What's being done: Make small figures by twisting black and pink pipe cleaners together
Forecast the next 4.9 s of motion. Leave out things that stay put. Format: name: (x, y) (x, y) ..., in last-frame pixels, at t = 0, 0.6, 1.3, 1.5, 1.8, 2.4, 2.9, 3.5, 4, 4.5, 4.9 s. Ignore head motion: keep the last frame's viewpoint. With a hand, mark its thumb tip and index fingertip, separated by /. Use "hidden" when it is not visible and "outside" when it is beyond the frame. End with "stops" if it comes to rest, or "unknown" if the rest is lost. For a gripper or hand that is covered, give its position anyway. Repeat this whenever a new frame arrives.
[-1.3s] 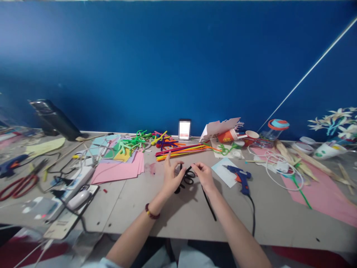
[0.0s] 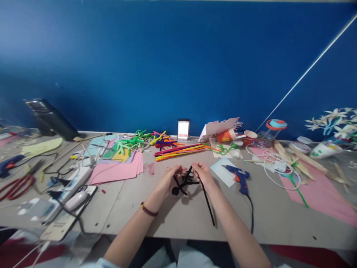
black pipe cleaner stick figure: (182, 185) (186, 178) (177, 186) (179, 179) (182, 175) (185, 171) (179, 181) (180, 180) (189, 170) (182, 181) (179, 189)
left hand: (181, 165)/(185, 170) (186, 172)/(187, 173) (186, 170)/(184, 178) (175, 160)/(181, 167) (173, 171)/(173, 165) (181, 171)/(186, 169) (186, 169)/(185, 177) (177, 162)/(183, 167) (186, 172)/(188, 170) (187, 169)/(186, 171) (187, 174)/(187, 178)
right hand: (192, 164)/(194, 168) (189, 165)/(191, 169) (188, 168)/(188, 169) (190, 165)/(192, 169) (193, 162)/(196, 167) (188, 166)/(188, 169) (188, 167)/(187, 167) (191, 164)/(191, 166) (191, 164)/(194, 171) (189, 165)/(188, 165) (189, 167)/(189, 170)

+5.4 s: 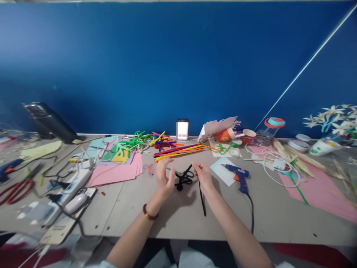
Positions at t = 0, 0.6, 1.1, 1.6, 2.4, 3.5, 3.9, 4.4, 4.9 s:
black pipe cleaner stick figure: (182, 177) (185, 172) (179, 188) (180, 177) (185, 174) (179, 175) (187, 167) (184, 170) (173, 189)
left hand: (174, 167)/(175, 162) (185, 172)/(186, 174) (186, 174)/(187, 180) (175, 164)/(178, 162) (182, 170)/(182, 175) (170, 160)/(177, 163) (188, 178)/(191, 172) (183, 171)/(185, 170) (186, 174)/(186, 179)
right hand: (192, 163)/(195, 170) (189, 164)/(190, 167) (190, 165)/(190, 168) (194, 161)/(196, 165) (187, 166)/(187, 166) (192, 162)/(194, 166) (192, 163)/(195, 169) (188, 166)/(188, 167) (189, 168)/(189, 171)

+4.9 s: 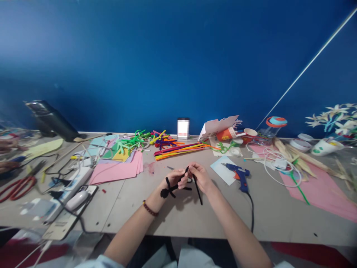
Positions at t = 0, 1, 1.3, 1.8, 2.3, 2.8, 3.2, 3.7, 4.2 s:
black pipe cleaner stick figure: (173, 188) (175, 188) (172, 190) (182, 179) (168, 172) (166, 175) (157, 172) (157, 170) (164, 174)
small black-handled scissors: (187, 177) (187, 177) (187, 177) (187, 177) (187, 177) (185, 175) (188, 170) (186, 166) (184, 166)
left hand: (186, 172)/(186, 177) (185, 171)/(185, 178) (185, 174)/(184, 181) (188, 172)/(188, 164) (184, 167)/(182, 167) (177, 163)/(177, 161) (170, 158)/(170, 160) (169, 158)/(169, 160) (177, 162)/(176, 164)
right hand: (189, 167)/(189, 169) (187, 166)/(187, 170) (187, 169)/(186, 171) (193, 161)/(195, 166) (190, 162)/(186, 165) (188, 178)/(187, 176) (188, 170)/(188, 168) (184, 171)/(187, 164) (184, 171)/(186, 168)

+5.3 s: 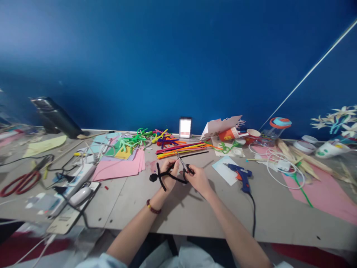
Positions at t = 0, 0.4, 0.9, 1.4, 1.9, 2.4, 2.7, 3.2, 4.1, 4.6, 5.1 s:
black pipe cleaner stick figure: (166, 173) (166, 174) (167, 175) (166, 174) (165, 172) (165, 172) (165, 170) (164, 170) (164, 166) (170, 169) (170, 169)
small black-handled scissors: (185, 167) (186, 168) (185, 169) (186, 169) (186, 169) (186, 169) (186, 168) (186, 168) (185, 172) (184, 179) (184, 179)
left hand: (178, 162)/(177, 164) (179, 162)/(179, 164) (179, 163)/(178, 163) (179, 162)/(178, 163) (179, 162)/(177, 163) (180, 162)/(178, 163) (180, 161)/(179, 163) (180, 161)/(178, 163) (179, 160)/(178, 161) (187, 167)/(186, 166) (188, 168)/(186, 167)
right hand: (184, 173)/(189, 176) (182, 173)/(190, 176) (182, 172)/(188, 177) (183, 171)/(189, 177) (183, 170)/(189, 177) (185, 168)/(185, 178) (184, 170)/(187, 177) (186, 169)/(188, 178) (185, 176)/(184, 172) (190, 165)/(186, 168) (189, 165)/(189, 168)

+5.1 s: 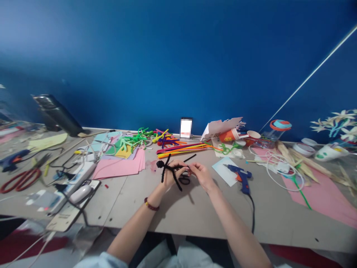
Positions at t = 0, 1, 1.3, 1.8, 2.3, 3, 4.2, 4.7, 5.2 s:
black pipe cleaner stick figure: (171, 168) (174, 158) (174, 157) (176, 160) (178, 162) (181, 161) stops
left hand: (188, 168)/(187, 167) (174, 156)/(176, 156) (175, 158)/(176, 157) (176, 159)/(178, 158) (180, 160)/(179, 162) (182, 163)/(181, 161) (184, 165)/(183, 163) stops
right hand: (189, 165)/(189, 168) (188, 170)/(188, 171) (186, 169)/(183, 172) (183, 173)/(177, 175) (183, 169)/(178, 172) (190, 165)/(188, 164) stops

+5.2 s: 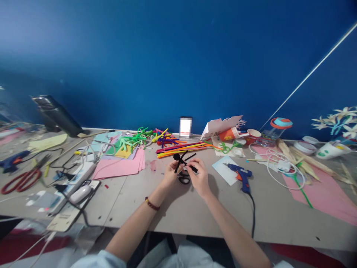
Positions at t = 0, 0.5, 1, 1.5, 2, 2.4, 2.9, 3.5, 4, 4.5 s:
right hand: (189, 166)/(187, 166) (189, 165)/(189, 167) (189, 164)/(186, 167) (189, 165)/(187, 167) (189, 164)/(187, 166) (192, 162)/(191, 158) (190, 162)/(190, 161) (188, 166)/(188, 165) stops

